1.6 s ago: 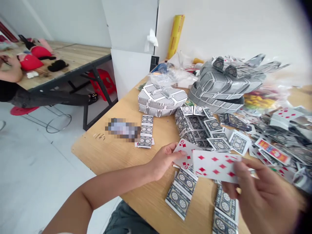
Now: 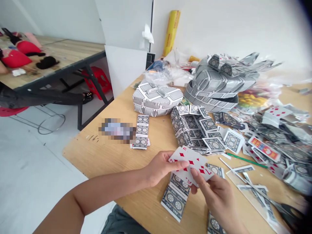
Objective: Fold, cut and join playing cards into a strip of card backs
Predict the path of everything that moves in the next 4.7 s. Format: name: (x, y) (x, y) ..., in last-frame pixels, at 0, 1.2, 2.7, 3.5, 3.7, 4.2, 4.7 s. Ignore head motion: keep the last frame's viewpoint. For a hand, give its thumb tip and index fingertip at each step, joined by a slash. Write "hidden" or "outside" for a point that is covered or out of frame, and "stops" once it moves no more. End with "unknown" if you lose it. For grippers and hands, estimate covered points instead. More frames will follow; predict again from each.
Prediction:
pair of red diamond playing cards: (190, 165) (189, 157) (192, 168) (188, 166) (187, 165) (189, 167) (185, 166)
left hand: (190, 163)/(192, 165) (190, 164)/(185, 150) (192, 170)/(189, 161) (188, 164)/(183, 158) (188, 165)/(181, 160) (190, 165)/(183, 157) (189, 160)/(182, 157)
right hand: (191, 171)/(192, 190) (205, 166)/(200, 169) (203, 166)/(195, 167) (198, 166)/(194, 162) (194, 167)/(191, 167) (196, 170)/(193, 168) (188, 169)/(186, 164)

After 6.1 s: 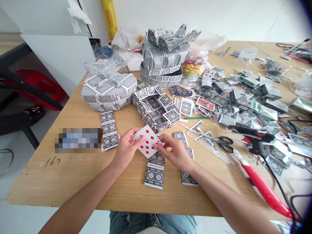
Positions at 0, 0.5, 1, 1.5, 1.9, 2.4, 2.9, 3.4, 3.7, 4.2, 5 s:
left hand: (146, 135)/(144, 131) (147, 136)/(144, 132) (147, 136)/(144, 132) (147, 136)/(144, 132) (148, 136)/(144, 133) (148, 138)/(146, 135) (150, 139)/(146, 136) (149, 138)/(146, 137) (147, 137)/(145, 134) (149, 138)/(149, 138) (151, 139)/(152, 139)

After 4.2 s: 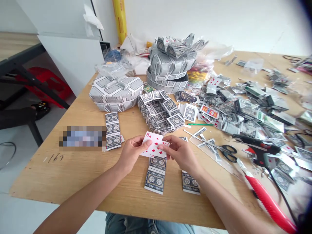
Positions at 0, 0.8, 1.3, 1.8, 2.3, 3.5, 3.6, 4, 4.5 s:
black-handled scissors: (224, 151) (224, 151) (224, 151) (224, 151) (224, 151) (224, 151) (224, 151) (224, 150) (214, 148)
left hand: (152, 142)/(152, 141) (154, 142)/(155, 143) (155, 144)/(157, 141) (157, 144)/(157, 141) (156, 144)/(156, 142) (158, 146)/(155, 140) (157, 145)/(153, 139) stops
right hand: (157, 147)/(159, 145) (158, 147)/(159, 150) (159, 146)/(160, 151) (159, 147)/(160, 152) (158, 148)/(160, 151) (164, 148)/(164, 150) (175, 145)/(173, 147) (231, 154)/(225, 150) unknown

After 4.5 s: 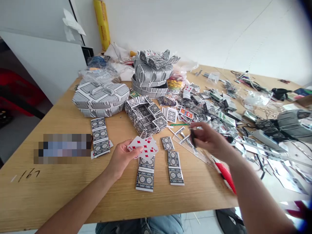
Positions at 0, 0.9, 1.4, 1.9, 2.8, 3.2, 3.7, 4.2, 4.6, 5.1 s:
pair of red diamond playing cards: (144, 148) (136, 139) (141, 142) (141, 143) stops
black-handled scissors: (192, 144) (167, 142) (169, 159) (169, 158) (169, 157) stops
left hand: (145, 147)/(144, 145) (140, 145)/(139, 138) (144, 148)/(143, 140) (145, 148)/(144, 141) (145, 149)/(143, 142) (145, 148)/(143, 141) (144, 148)/(143, 140) (145, 148)/(143, 141) stops

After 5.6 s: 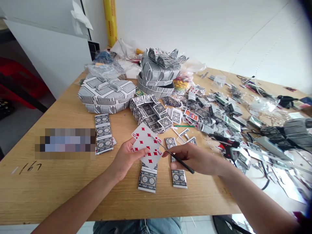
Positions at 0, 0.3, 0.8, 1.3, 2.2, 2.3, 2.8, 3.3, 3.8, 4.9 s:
black-handled scissors: (175, 157) (175, 156) (174, 155) (172, 154) (173, 155) (173, 155) (188, 163) (190, 163) (177, 157) (168, 156)
left hand: (153, 151)/(149, 141) (153, 150)/(150, 141) (152, 149)/(149, 141) (152, 148)/(149, 142) (152, 149)/(149, 141) (152, 148)/(149, 140) (149, 144)/(146, 137) (148, 144)/(146, 137) (152, 147)/(149, 140) (155, 151)/(152, 145)
right hand: (168, 168)/(162, 161) (168, 166)/(163, 161) (167, 165)/(163, 161) (166, 165)/(162, 159) (165, 165)/(161, 160) (166, 166)/(162, 160) (179, 173)/(173, 166) (180, 172)/(173, 167) (172, 167)/(166, 164) (167, 166)/(167, 168)

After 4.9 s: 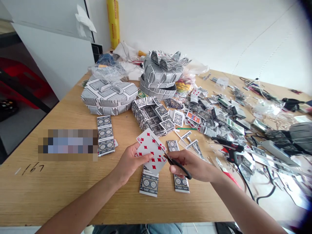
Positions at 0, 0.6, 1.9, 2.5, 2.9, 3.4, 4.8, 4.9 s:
left hand: (158, 155)/(154, 148) (158, 154)/(154, 148) (158, 157)/(154, 150) (160, 161)/(155, 151) stops
right hand: (169, 171)/(170, 172) (168, 172)/(168, 173) (165, 170)/(161, 170) (164, 169)/(165, 172) (161, 167)/(168, 171) (163, 171)/(167, 171) (162, 166)/(170, 173) (162, 166)/(169, 173)

